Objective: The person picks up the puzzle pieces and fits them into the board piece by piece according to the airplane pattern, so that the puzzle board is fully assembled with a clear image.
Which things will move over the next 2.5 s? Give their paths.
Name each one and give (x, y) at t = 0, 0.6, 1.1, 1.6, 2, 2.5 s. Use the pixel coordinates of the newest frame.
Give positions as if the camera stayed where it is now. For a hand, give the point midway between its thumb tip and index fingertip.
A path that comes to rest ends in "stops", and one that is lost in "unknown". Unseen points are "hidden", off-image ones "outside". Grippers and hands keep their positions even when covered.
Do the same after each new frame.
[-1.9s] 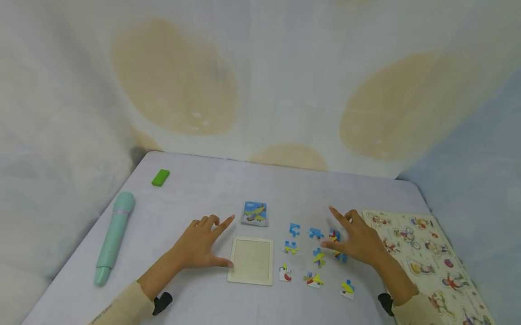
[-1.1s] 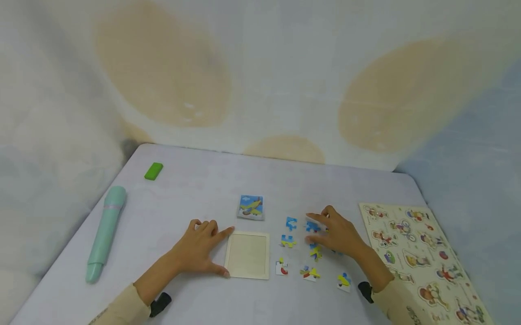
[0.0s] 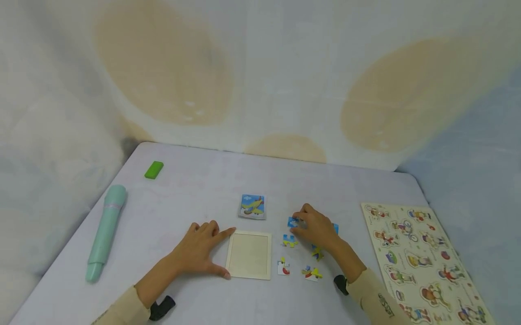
blue sky corner puzzle piece: (293, 223) (263, 232) (241, 240) stops
right hand: (293, 224) (262, 233) (241, 243) (238, 247) (238, 251) (263, 237)

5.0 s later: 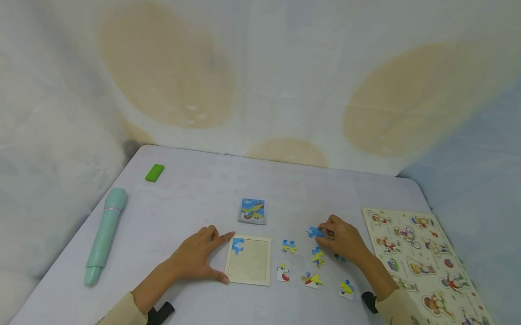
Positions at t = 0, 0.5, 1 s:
blue sky edge puzzle piece: (315, 232) (313, 229) (295, 235)
right hand: (318, 235) (316, 234) (299, 238)

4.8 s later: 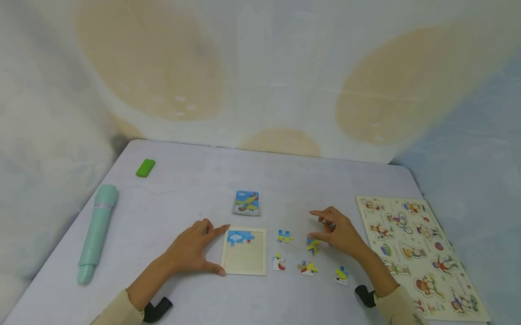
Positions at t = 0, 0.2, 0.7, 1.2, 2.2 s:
right hand: (310, 225) (320, 224) (329, 223) (329, 225) (327, 228)

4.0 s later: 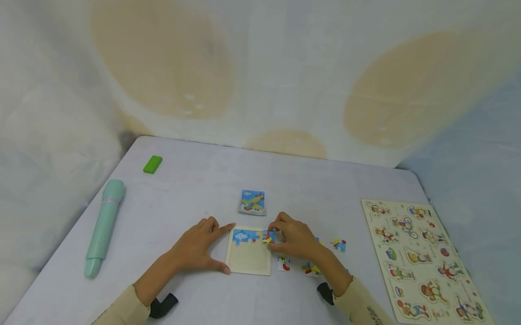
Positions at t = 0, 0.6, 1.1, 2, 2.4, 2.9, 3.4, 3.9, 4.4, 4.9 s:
right hand: (270, 239) (264, 240) (262, 240) (262, 248) (271, 244) (286, 240) (291, 239) stops

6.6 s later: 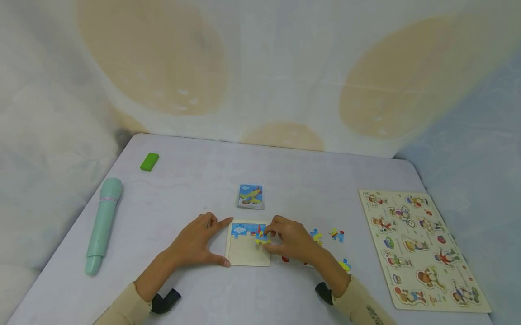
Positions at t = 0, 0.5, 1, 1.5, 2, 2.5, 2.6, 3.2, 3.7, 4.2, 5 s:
blue and yellow edge puzzle piece: (262, 238) (246, 241) (237, 240) stops
right hand: (265, 243) (249, 244) (240, 242) (239, 241) (239, 249) (239, 253) (239, 253) (259, 244) (287, 238) (310, 236) (315, 239)

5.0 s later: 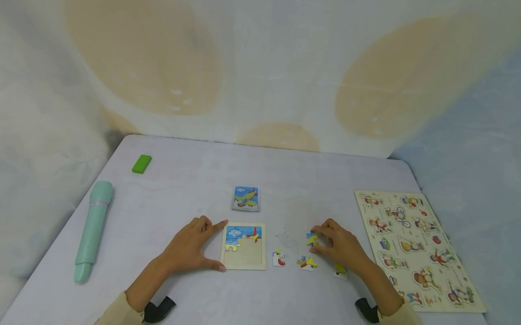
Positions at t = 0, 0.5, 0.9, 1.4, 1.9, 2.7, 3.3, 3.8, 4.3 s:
puzzle piece with yellow airplane body: (312, 239) (311, 239) (304, 240) (285, 240) (265, 243) (246, 244) stops
right hand: (312, 241) (310, 242) (303, 241) (285, 242) (265, 246) (244, 245) (242, 245) (243, 245) (243, 254)

